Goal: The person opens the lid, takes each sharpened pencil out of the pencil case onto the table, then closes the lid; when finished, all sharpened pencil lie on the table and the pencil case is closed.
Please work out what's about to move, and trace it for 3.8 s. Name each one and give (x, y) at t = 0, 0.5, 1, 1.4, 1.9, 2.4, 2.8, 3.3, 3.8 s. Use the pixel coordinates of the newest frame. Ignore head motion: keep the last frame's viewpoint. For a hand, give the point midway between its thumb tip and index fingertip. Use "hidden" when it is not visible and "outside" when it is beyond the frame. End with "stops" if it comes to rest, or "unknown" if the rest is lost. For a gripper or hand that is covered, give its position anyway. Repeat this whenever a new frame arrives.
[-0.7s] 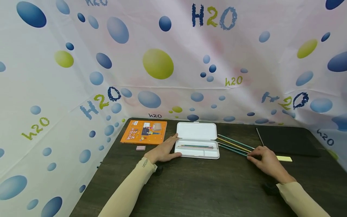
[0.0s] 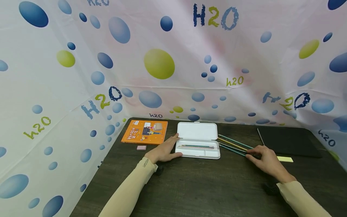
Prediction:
right hand: (246, 155) (239, 151) (223, 146) (214, 146) (210, 146) stops

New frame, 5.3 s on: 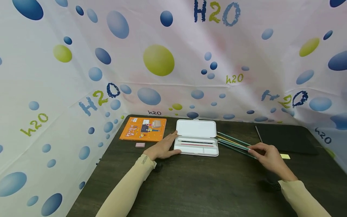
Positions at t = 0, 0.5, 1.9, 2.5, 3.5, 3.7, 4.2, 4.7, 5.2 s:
green pencil: (236, 143) (239, 150) (236, 148) stops
right hand: (249, 152) (251, 157) (243, 150) (230, 145) (209, 144) stops

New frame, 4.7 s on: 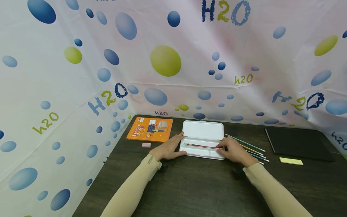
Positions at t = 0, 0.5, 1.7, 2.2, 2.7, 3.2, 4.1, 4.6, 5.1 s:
red pencil: (203, 146) (204, 146) (245, 151) (250, 153) (249, 155) (247, 154) stops
right hand: (216, 150) (217, 148) (255, 156) (265, 158) (263, 161) (262, 162) (249, 152) (232, 147) (222, 146)

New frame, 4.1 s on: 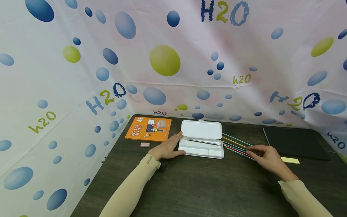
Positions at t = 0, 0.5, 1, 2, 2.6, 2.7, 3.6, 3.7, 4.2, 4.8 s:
dark striped pencil: (203, 142) (203, 142) (203, 142) (201, 146) (202, 146) (202, 146) (204, 144) (205, 143) (214, 143) (243, 149)
right hand: (247, 152) (230, 147) (220, 146) (214, 149) (215, 150) (215, 150) (216, 148) (218, 147) (227, 147) (254, 153)

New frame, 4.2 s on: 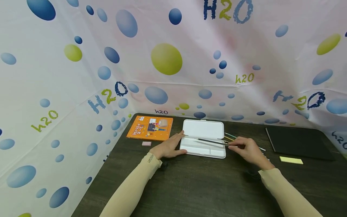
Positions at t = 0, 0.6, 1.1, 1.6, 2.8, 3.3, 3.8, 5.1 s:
dark striped pencil: (216, 142) (245, 148) (252, 156) (250, 158) stops
right hand: (229, 147) (256, 153) (269, 162) (265, 166) (259, 158) (249, 153) (230, 147) (213, 150)

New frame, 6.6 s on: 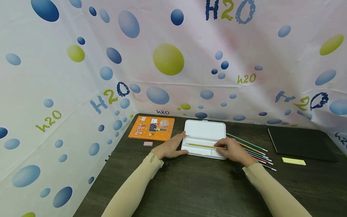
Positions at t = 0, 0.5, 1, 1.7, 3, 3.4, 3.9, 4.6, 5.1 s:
yellow pencil: (207, 146) (211, 145) (228, 146) (262, 162) (251, 163) stops
right hand: (216, 149) (220, 148) (239, 149) (276, 167) (266, 171) (265, 169) (255, 159) (231, 129) (224, 125)

